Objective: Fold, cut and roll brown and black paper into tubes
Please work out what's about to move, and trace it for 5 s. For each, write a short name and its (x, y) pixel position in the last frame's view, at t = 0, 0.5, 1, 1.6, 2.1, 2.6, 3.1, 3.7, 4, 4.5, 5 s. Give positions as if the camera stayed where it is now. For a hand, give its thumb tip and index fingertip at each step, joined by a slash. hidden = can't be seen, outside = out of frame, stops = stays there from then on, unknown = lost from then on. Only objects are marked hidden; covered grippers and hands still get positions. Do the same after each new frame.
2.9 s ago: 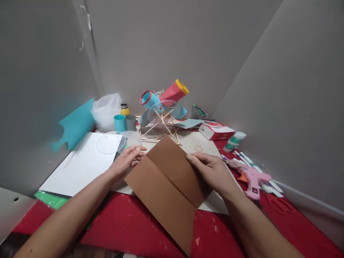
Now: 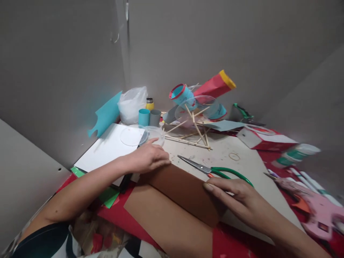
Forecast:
folded brown paper sheet: (176, 208) (190, 152) (183, 151) (196, 138) (197, 143) (213, 143) (235, 131) (193, 147) (195, 146) (196, 145) (181, 136)
left hand: (171, 164)/(167, 170) (160, 150)/(163, 148) (194, 189)/(189, 202) (185, 172)/(185, 186) (195, 190)/(185, 205) (195, 189)/(183, 204) (186, 174)/(189, 175) (192, 192)/(179, 207) (190, 184)/(179, 205) (185, 175)/(183, 179) (182, 168)/(180, 187)
right hand: (204, 186)/(216, 202) (236, 157)/(225, 158) (226, 166)/(222, 164) (207, 169)/(205, 183) (257, 157)/(238, 171) (197, 180)/(200, 207) (217, 170)/(217, 193) (252, 156)/(245, 179) (265, 155)/(251, 170) (217, 169)/(220, 195) (199, 183)/(204, 202)

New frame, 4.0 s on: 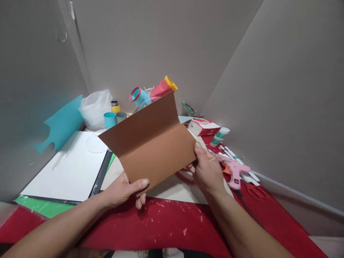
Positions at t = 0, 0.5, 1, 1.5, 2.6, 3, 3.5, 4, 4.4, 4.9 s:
folded brown paper sheet: (150, 145) (152, 144) (140, 138) (137, 137) (140, 148) (149, 140) (153, 139) (149, 144) (145, 145) (100, 137)
left hand: (149, 181)/(143, 204) (145, 174)/(146, 178) (143, 168)/(144, 186) (142, 169)/(144, 193) (153, 191)/(152, 209) (149, 180)/(148, 192) (147, 178)/(139, 192) (151, 182)/(148, 196) (148, 177)/(140, 199) (125, 156)/(130, 178)
right hand: (194, 143)/(190, 156) (168, 162)/(174, 183) (156, 178)/(163, 193) (153, 181)/(160, 202) (175, 154)/(176, 171) (193, 143)/(189, 159) (198, 143)/(194, 159) (160, 172)/(165, 197) (161, 171)/(168, 196) (165, 165)/(168, 173)

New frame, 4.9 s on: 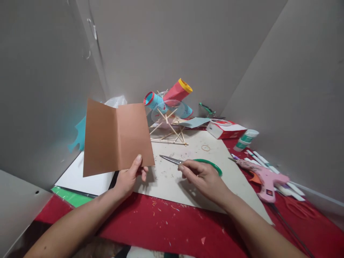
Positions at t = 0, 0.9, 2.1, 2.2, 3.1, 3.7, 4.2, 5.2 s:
folded brown paper sheet: (118, 138) (166, 149) (151, 193) (151, 187) (163, 209) (172, 202) (172, 203) (153, 147)
left hand: (140, 156)/(145, 178) (163, 184)/(162, 191) (140, 157)/(140, 163) (137, 151)/(141, 154) (155, 166)/(158, 164) (158, 165)/(148, 175) (138, 157)/(130, 169) (149, 164)/(149, 160)
right hand: (180, 167)/(184, 176) (197, 154)/(188, 158) (174, 178)/(168, 180) (176, 173)/(171, 172) (178, 168)/(177, 179) (187, 161)/(192, 178) (194, 155)/(193, 169) (183, 163)/(177, 158)

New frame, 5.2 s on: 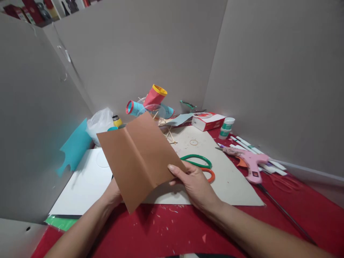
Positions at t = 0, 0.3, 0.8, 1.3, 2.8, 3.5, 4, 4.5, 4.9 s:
folded brown paper sheet: (140, 156) (144, 175) (163, 175) (157, 156) (154, 183) (148, 173) (151, 165) (152, 160) (154, 176)
left hand: (137, 175)/(139, 169) (121, 163)/(118, 152) (129, 174)/(124, 180) (121, 165)/(119, 176) (132, 177)/(135, 174) (128, 171)/(131, 166) (132, 175)/(135, 172) (129, 174)/(135, 176) (125, 170)/(132, 165)
right hand: (168, 166)/(164, 163) (168, 166)/(163, 164) (175, 154)/(172, 153) (199, 147)/(179, 141) (168, 169)/(166, 170) (171, 177)/(165, 165) (173, 172)/(174, 173) (179, 165)/(180, 166) (179, 155)/(173, 150)

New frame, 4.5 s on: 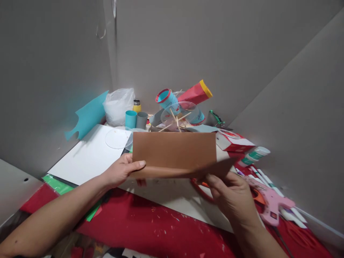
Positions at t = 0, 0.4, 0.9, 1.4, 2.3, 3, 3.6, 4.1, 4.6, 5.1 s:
folded brown paper sheet: (176, 158) (173, 175) (179, 157) (160, 162) (156, 185) (169, 188) (173, 181) (171, 177) stops
large green and orange scissors: (201, 186) (201, 186) (201, 186) (201, 186) (260, 213) (277, 245) outside outside outside outside
left hand: (148, 164)/(152, 168) (145, 157)/(149, 155) (137, 143)/(144, 148) (146, 160)/(146, 152) (145, 168)/(143, 150) (171, 178)/(162, 157) (176, 169)/(174, 166) (169, 163)/(170, 161) (170, 163)/(171, 162) (172, 166)/(172, 162)
right hand: (208, 174)/(203, 175) (211, 164)/(200, 156) (200, 168)/(192, 165) (187, 189)/(179, 187) (251, 224)/(249, 217) outside/(244, 243) outside outside unknown

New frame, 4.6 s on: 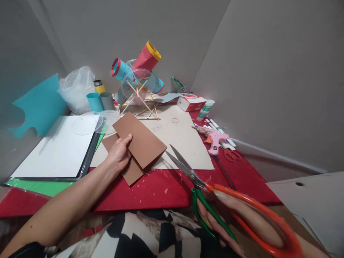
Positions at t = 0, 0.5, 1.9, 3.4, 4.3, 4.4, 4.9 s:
folded brown paper sheet: (137, 145) (136, 145) (136, 146) (138, 148) (140, 147) (140, 147) (142, 151)
large green and orange scissors: (204, 180) (198, 176) (189, 168) (182, 166) (183, 169) (183, 169) (188, 171)
left hand: (133, 135)/(134, 133) (134, 136)/(134, 133) (134, 136)/(135, 134) (138, 139)/(138, 137) (144, 145)/(142, 139) stops

